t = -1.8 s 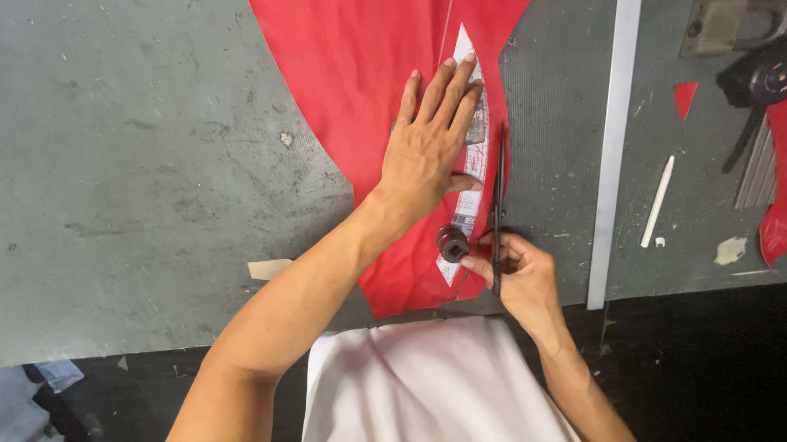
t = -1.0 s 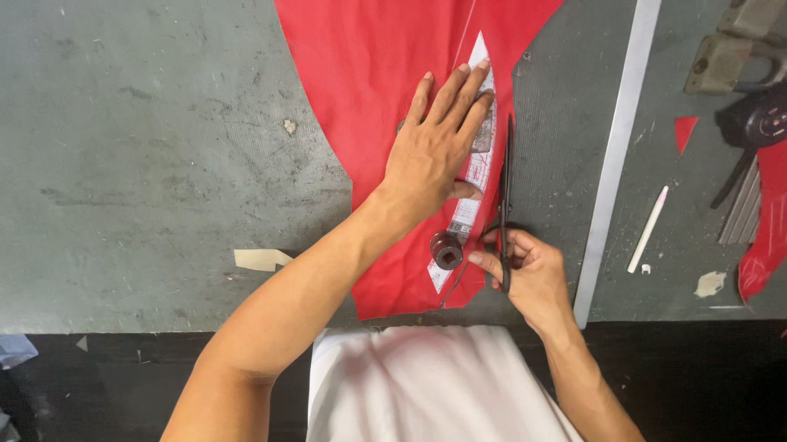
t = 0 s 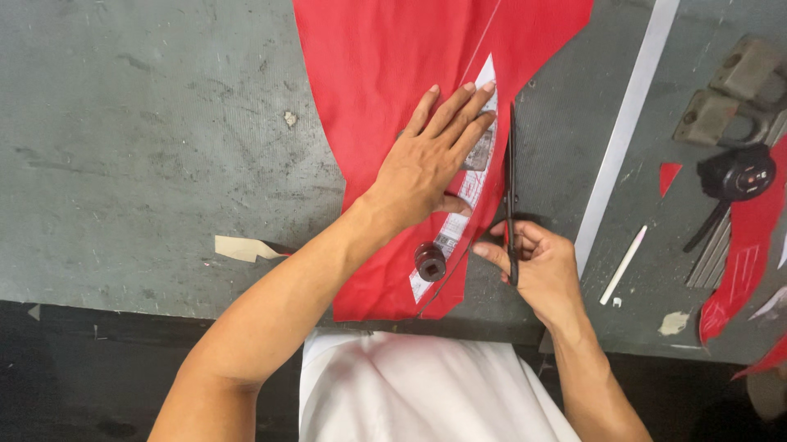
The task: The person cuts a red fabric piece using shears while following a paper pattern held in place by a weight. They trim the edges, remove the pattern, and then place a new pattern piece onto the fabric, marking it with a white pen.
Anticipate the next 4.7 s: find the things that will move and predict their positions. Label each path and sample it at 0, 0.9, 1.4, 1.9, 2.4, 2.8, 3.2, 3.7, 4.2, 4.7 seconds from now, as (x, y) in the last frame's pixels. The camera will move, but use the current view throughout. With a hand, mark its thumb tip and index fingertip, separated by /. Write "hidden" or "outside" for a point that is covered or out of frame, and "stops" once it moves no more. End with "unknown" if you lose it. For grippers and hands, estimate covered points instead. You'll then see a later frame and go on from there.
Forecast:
black shears with red handle: (512, 196) (522, 167) (527, 140) (525, 125) (523, 105) (530, 106) (619, 151) (717, 233) stops
thin red fabric offcut strip: hidden hidden hidden hidden hidden hidden (475, 256) (475, 256) (618, 189) (574, 251)
left hand: (461, 216)/(490, 114) (459, 219)/(492, 116) (458, 215)/(489, 109) (456, 212)/(486, 105) (453, 210)/(483, 105) (452, 205)/(479, 98) (464, 199)/(496, 93) (470, 188)/(517, 81) (465, 189)/(523, 54) (465, 189)/(513, 46)
right hand: (478, 250)/(490, 233) (492, 227)/(502, 211) (500, 209)/(511, 192) (497, 196)/(509, 183) (495, 179)/(509, 166) (494, 167)/(503, 150) (548, 194)/(600, 155) (538, 225)/(574, 189) (528, 180)/(549, 148) (728, 108)/outside

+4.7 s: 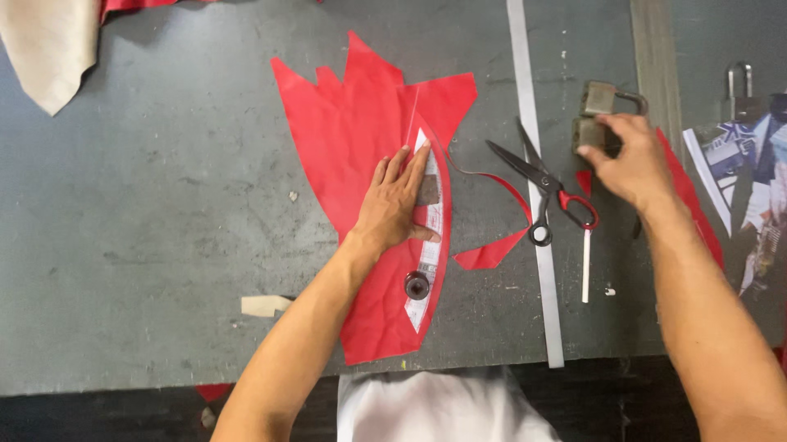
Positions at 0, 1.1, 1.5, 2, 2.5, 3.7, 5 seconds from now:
black shears with red handle: (545, 183) (545, 183) (545, 183) (545, 183) (545, 183) (541, 171) (448, 383)
large red fabric piece: (357, 166) (357, 166) (357, 166) (357, 166) (357, 166) (381, 189) (366, 235)
brown long-shackle padlock: hidden (469, 158) (451, 168) (443, 166) (453, 151) (453, 151) hidden
left hand: (434, 246)/(422, 142) (433, 246)/(421, 136) (432, 251)/(418, 142) (431, 248)/(417, 141) (437, 228)/(427, 150) (394, 321)/(392, 294) (388, 332)/(382, 314)
right hand: (581, 148)/(598, 114) (458, 179)/(463, 133) (446, 188)/(444, 154) (440, 185)/(436, 151) (464, 258)/(463, 223) (551, 216)/(576, 189) outside/(471, 417)

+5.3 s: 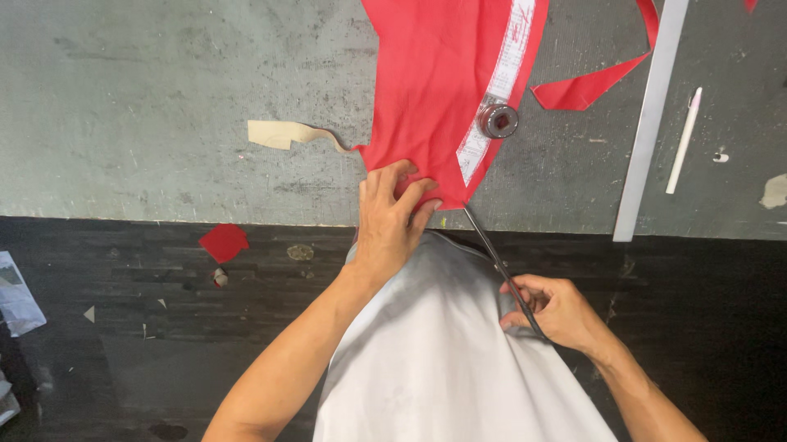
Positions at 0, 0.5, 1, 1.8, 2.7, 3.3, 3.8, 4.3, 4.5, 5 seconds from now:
black shears with red handle: (500, 266) (498, 265) (496, 264) (490, 262) (476, 256) (464, 244) (460, 236) (464, 227) (465, 229) (468, 218)
large red fabric piece: (428, 80) (424, 83) (424, 84) (423, 86) (425, 84) (422, 81) (427, 75) (440, 50) (459, 21) outside
right hand: (502, 326)/(504, 295) (499, 326)/(501, 296) (498, 325)/(502, 296) (485, 322)/(493, 298) (469, 319)/(478, 298) (454, 308)/(465, 289) (446, 299)/(458, 283) (439, 292)/(452, 279) (435, 291)/(446, 277) (418, 280)/(425, 265)

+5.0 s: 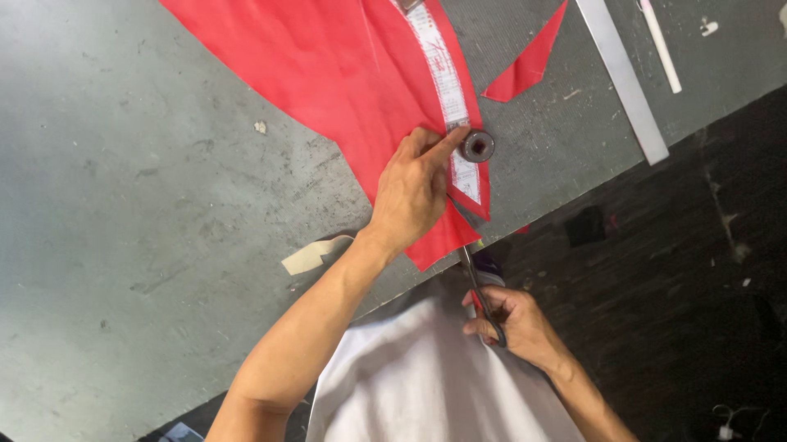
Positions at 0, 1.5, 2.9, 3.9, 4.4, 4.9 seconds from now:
black shears with red handle: (470, 265) (457, 258) (464, 253) (464, 196) (471, 185) (474, 179)
large red fabric piece: (357, 80) (367, 55) (373, 44) (365, 48) (362, 45) (356, 42)
left hand: (436, 172)/(461, 128) (441, 173)/(442, 163) stops
right hand: (463, 331)/(467, 309) (430, 298)/(444, 284) (436, 284)/(450, 270) (446, 261)/(456, 250) (452, 246)/(459, 229) (457, 237)/(467, 225)

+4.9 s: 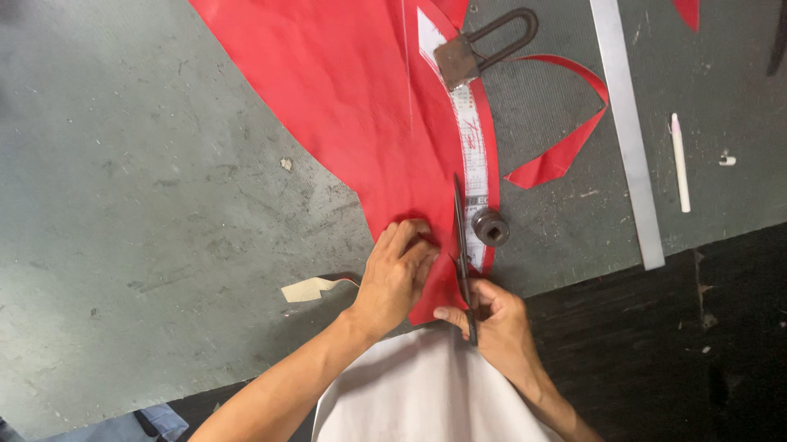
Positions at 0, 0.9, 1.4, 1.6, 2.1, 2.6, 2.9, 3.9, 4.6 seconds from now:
black shears with red handle: (464, 255) (471, 235) (473, 229) (472, 229) (471, 222) (473, 209) (474, 203) (478, 181) (480, 162)
left hand: (431, 258)/(433, 249) (421, 260)/(429, 249) (421, 261)/(428, 247) (420, 260)/(426, 247) (416, 260)/(423, 245) (416, 261)/(421, 247) (416, 262)/(420, 246) (416, 259)/(419, 245) (416, 266)/(421, 248)
right hand: (436, 312)/(449, 297) (449, 300)/(461, 284) (453, 295)/(463, 279) (453, 294)/(465, 280) (456, 283)/(466, 272) (461, 272)/(472, 263) (464, 266)/(474, 258) (476, 242)/(489, 230) (482, 220)/(491, 205)

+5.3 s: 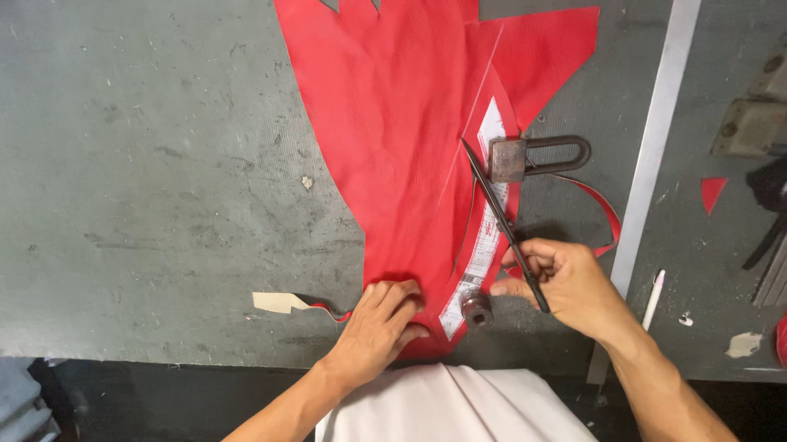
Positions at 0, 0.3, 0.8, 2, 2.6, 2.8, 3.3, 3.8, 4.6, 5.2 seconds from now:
black shears with red handle: (505, 225) (500, 219) (490, 224) (430, 214) (433, 208) (434, 205) (437, 192) (441, 175) (460, 129) (657, 246)
large red fabric piece: (400, 147) (391, 140) (383, 154) (358, 127) (357, 123) (358, 123) (359, 122) (358, 123) (367, 129) (191, 107)
left hand: (423, 335)/(421, 307) (417, 327)/(416, 308) (386, 295)/(386, 290) (311, 240)/(312, 210) (309, 236)/(309, 205) (309, 236)/(309, 206) (311, 240)/(321, 177) (313, 243)/(322, 178) (315, 244)/(324, 179) (130, 226)/(72, 187)
right hand: (494, 290)/(502, 268) (485, 282)/(496, 265) (471, 282)/(487, 272) (390, 259)/(398, 254) (392, 254)/(402, 250) (391, 248)/(404, 244) (392, 232)/(406, 228) (396, 217)/(409, 217) (413, 171)/(428, 175) (570, 284)/(587, 267)

